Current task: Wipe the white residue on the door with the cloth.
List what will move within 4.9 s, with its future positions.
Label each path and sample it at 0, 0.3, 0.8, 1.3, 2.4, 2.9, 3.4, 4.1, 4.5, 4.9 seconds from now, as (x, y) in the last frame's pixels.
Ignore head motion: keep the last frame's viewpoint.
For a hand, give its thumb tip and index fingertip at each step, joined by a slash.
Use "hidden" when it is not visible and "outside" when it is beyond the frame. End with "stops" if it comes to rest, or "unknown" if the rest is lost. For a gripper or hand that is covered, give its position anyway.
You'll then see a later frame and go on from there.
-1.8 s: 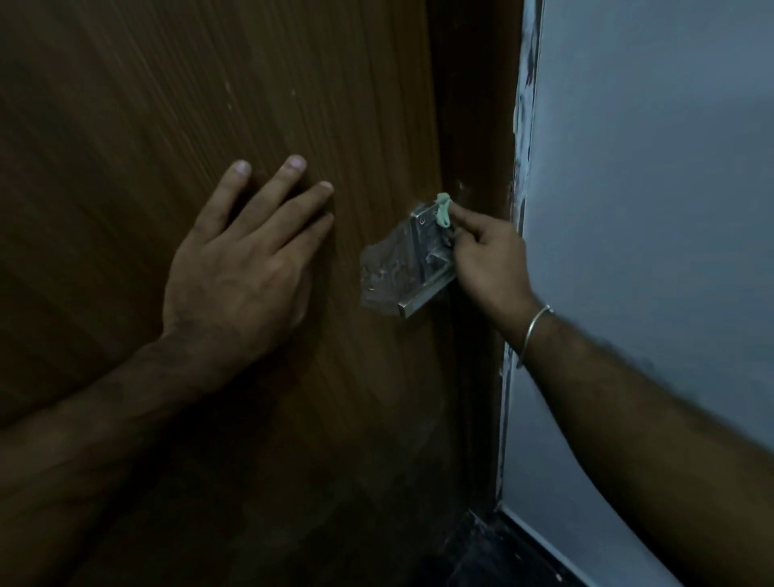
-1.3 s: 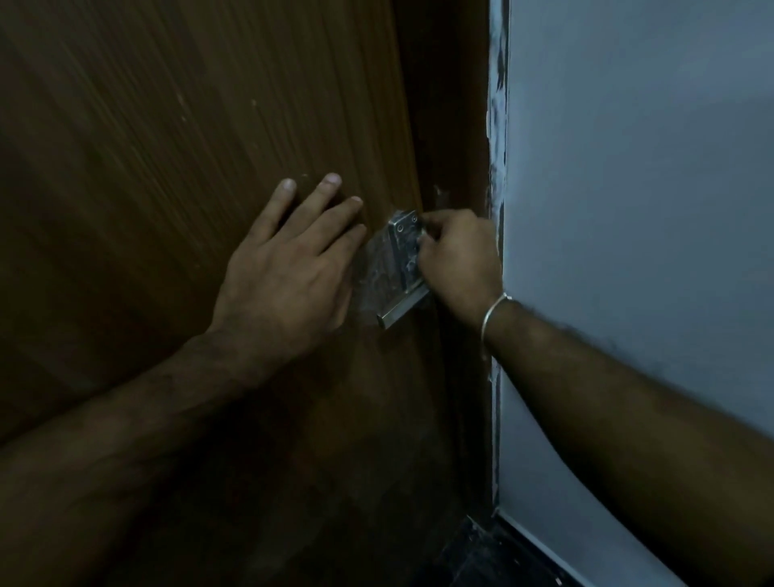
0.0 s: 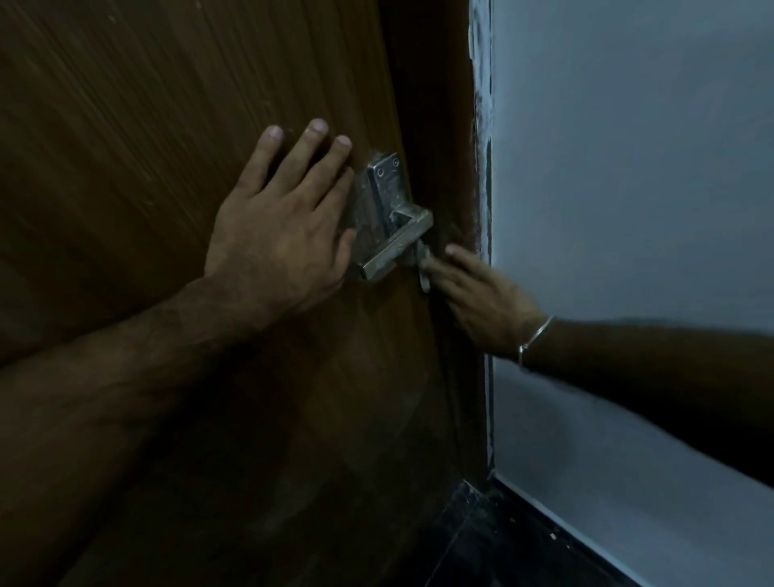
small light green cloth: (423, 266) (421, 261) (398, 291) (390, 275) (334, 240) (345, 243) (371, 240) (429, 239) (406, 219) (374, 252)
left hand: (359, 227)/(339, 163) (362, 230)/(337, 165) (353, 243)/(339, 177) (341, 236)/(335, 178) (295, 232)/(329, 162) (290, 238)/(328, 165) (304, 256)/(335, 210) (343, 255)/(361, 223) (350, 275)/(359, 249) (354, 265)/(368, 258)
right hand: (460, 314)/(436, 283) (449, 304)/(428, 269) (398, 299)/(393, 289) (411, 266)/(411, 251) (281, 289)/(309, 232) (302, 293)/(326, 237) (338, 287)/(358, 241) (434, 244)/(438, 231) (402, 227)/(399, 214) (381, 246)/(376, 230)

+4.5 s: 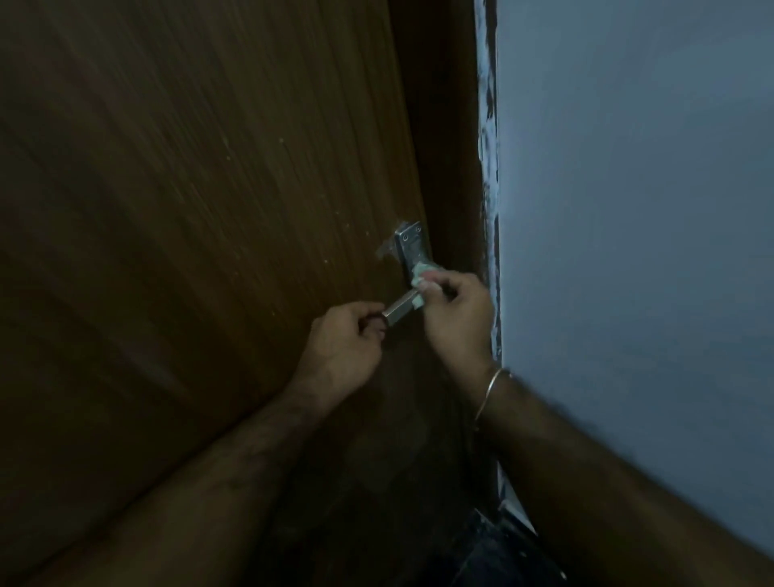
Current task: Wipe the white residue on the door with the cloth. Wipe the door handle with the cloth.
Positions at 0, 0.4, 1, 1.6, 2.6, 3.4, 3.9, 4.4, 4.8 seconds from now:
small light green cloth: (423, 281) (396, 306) (403, 313) (386, 297) (416, 311) (409, 297) (418, 319) (424, 327) (416, 258)
left hand: (376, 323)/(384, 300) (380, 314)/(392, 308) (394, 306)/(405, 302) (354, 271)/(352, 261) (413, 298)/(400, 262) (411, 289)/(385, 267) (426, 317)/(409, 275) (412, 296)/(401, 294) (385, 310)/(379, 300)
right hand: (421, 286)/(418, 277) (402, 301)/(399, 289) (423, 310)/(412, 305) (433, 289)/(426, 259) (412, 302)/(403, 263) (415, 315)/(403, 256) (421, 327)/(412, 277) (424, 306)/(421, 302) (428, 260)/(415, 255)

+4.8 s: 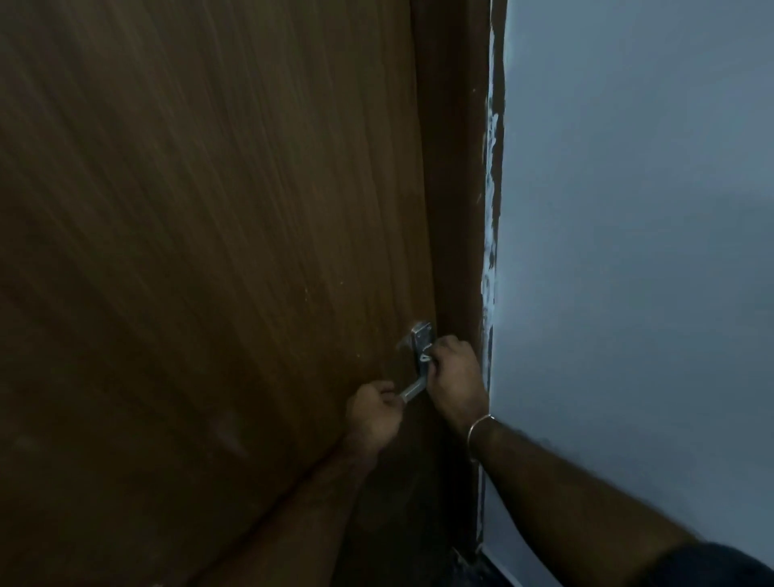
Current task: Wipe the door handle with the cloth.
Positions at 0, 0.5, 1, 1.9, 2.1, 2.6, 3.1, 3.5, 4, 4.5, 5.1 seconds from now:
small light green cloth: (426, 356) (412, 380) (422, 381) (447, 331) (433, 329) (424, 329) (421, 327) (413, 334) (402, 350) (434, 345) (417, 350)
left hand: (399, 395)/(394, 382) (404, 400)/(409, 399) (402, 398)/(412, 398) (402, 402)/(410, 398) (401, 405)/(409, 404) (398, 402)/(406, 402) (406, 397)/(407, 404) (403, 395)/(408, 400) (404, 400)/(409, 407) (403, 397)/(411, 403) (401, 398)/(408, 398)
right hand: (435, 359)/(426, 353) (409, 408)/(403, 394) (423, 392)/(418, 383) (452, 339)/(450, 326) (436, 342)/(438, 329) (429, 341)/(425, 328) (431, 334)/(424, 318) (423, 342)/(417, 331) (416, 346)/(406, 340) (450, 351)/(443, 342) (426, 357)/(418, 350)

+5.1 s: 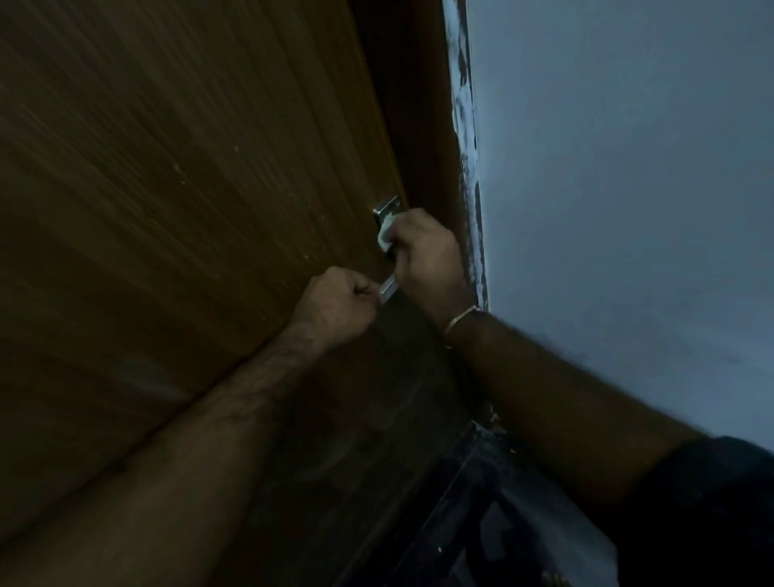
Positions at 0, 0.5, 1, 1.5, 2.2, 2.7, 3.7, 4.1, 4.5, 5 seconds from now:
small light green cloth: (386, 232) (401, 229) (402, 231) (391, 264) (389, 274) (398, 279) (415, 289) (404, 273) stops
left hand: (377, 295)/(386, 293) (377, 293)/(384, 298) (382, 292)/(383, 301) (380, 292)/(385, 289) (384, 294)/(388, 292) (395, 281)/(397, 289) (399, 285)/(403, 266) (397, 280)/(399, 276) stops
right hand: (398, 239)/(387, 232) (407, 233)/(399, 224) (418, 240)/(403, 232) (407, 272)/(409, 253) (402, 279)/(410, 267) (423, 271)/(424, 256) (420, 277)/(425, 263) (413, 273)/(409, 256) (401, 279)/(387, 272) (419, 257)/(428, 253)

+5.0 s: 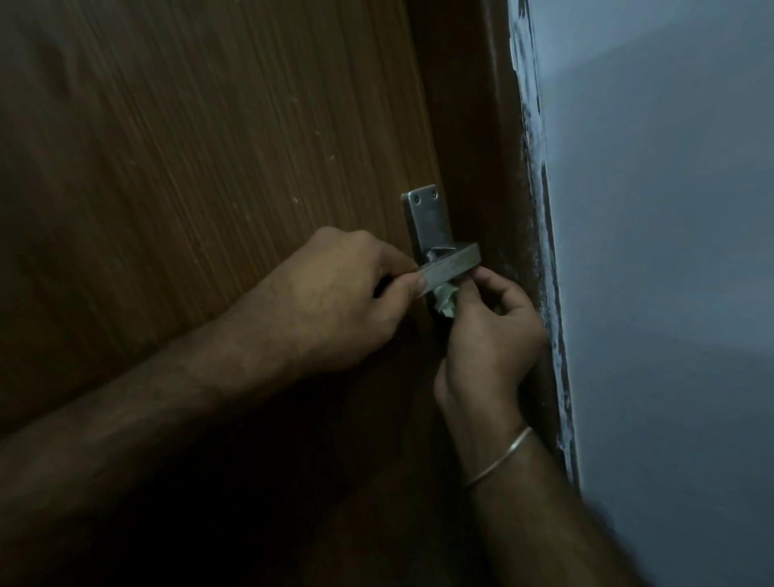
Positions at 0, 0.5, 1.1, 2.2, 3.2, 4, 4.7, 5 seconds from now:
small light green cloth: (445, 299) (446, 271) (448, 235) (453, 223) (432, 237) (483, 206) (410, 281) (472, 232)
left hand: (428, 269)/(438, 273) (428, 267)/(429, 285) (425, 271)/(435, 280) (401, 227)/(423, 227) (413, 211)/(414, 213) (442, 203)/(452, 192) (402, 234)/(423, 233) (410, 234)/(431, 236)
right hand: (464, 279)/(479, 263) (420, 223)/(413, 198) (458, 240)/(438, 242) (466, 249)/(443, 233) (466, 221)/(463, 211) (510, 198)/(504, 196) (449, 297)/(417, 267) (471, 251)/(468, 234)

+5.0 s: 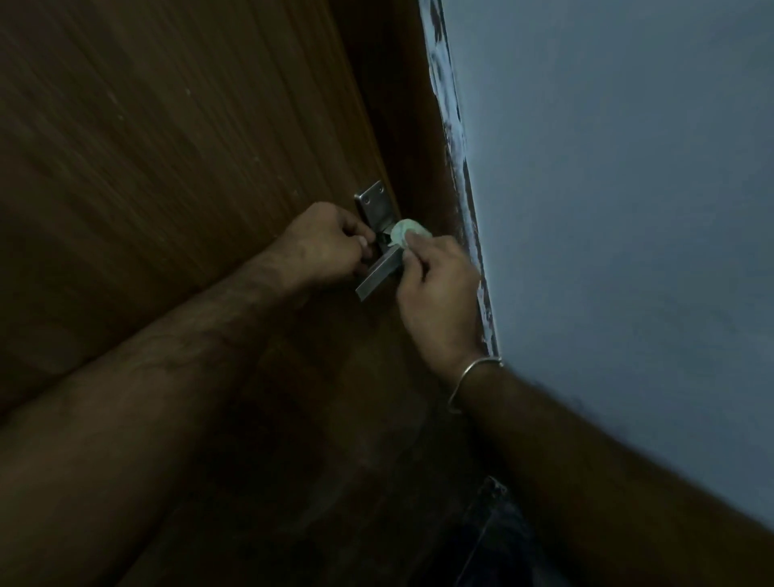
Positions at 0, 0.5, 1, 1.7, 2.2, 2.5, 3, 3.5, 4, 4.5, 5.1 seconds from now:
small light green cloth: (409, 234) (390, 216) (360, 160) (278, 140) (243, 90) (210, 107) (210, 200) (150, 385) (395, 310) (410, 271) (429, 271)
left hand: (364, 238)/(380, 237) (362, 241)/(378, 240) (345, 252)/(363, 250) (310, 283)/(320, 274) (198, 248)/(208, 159) (59, 176)/(26, 62) outside outside (305, 315)/(316, 262) (329, 314)/(346, 270) (375, 309)/(380, 271)
right hand: (408, 253)/(407, 232) (391, 236)/(389, 210) (366, 179)/(358, 158) (273, 144)/(261, 122) (248, 86)/(233, 73) (215, 117)/(199, 84) (217, 213)/(200, 178) (164, 395)/(142, 381) (399, 301)/(399, 289) (417, 271)/(416, 251) (440, 280)/(442, 273)

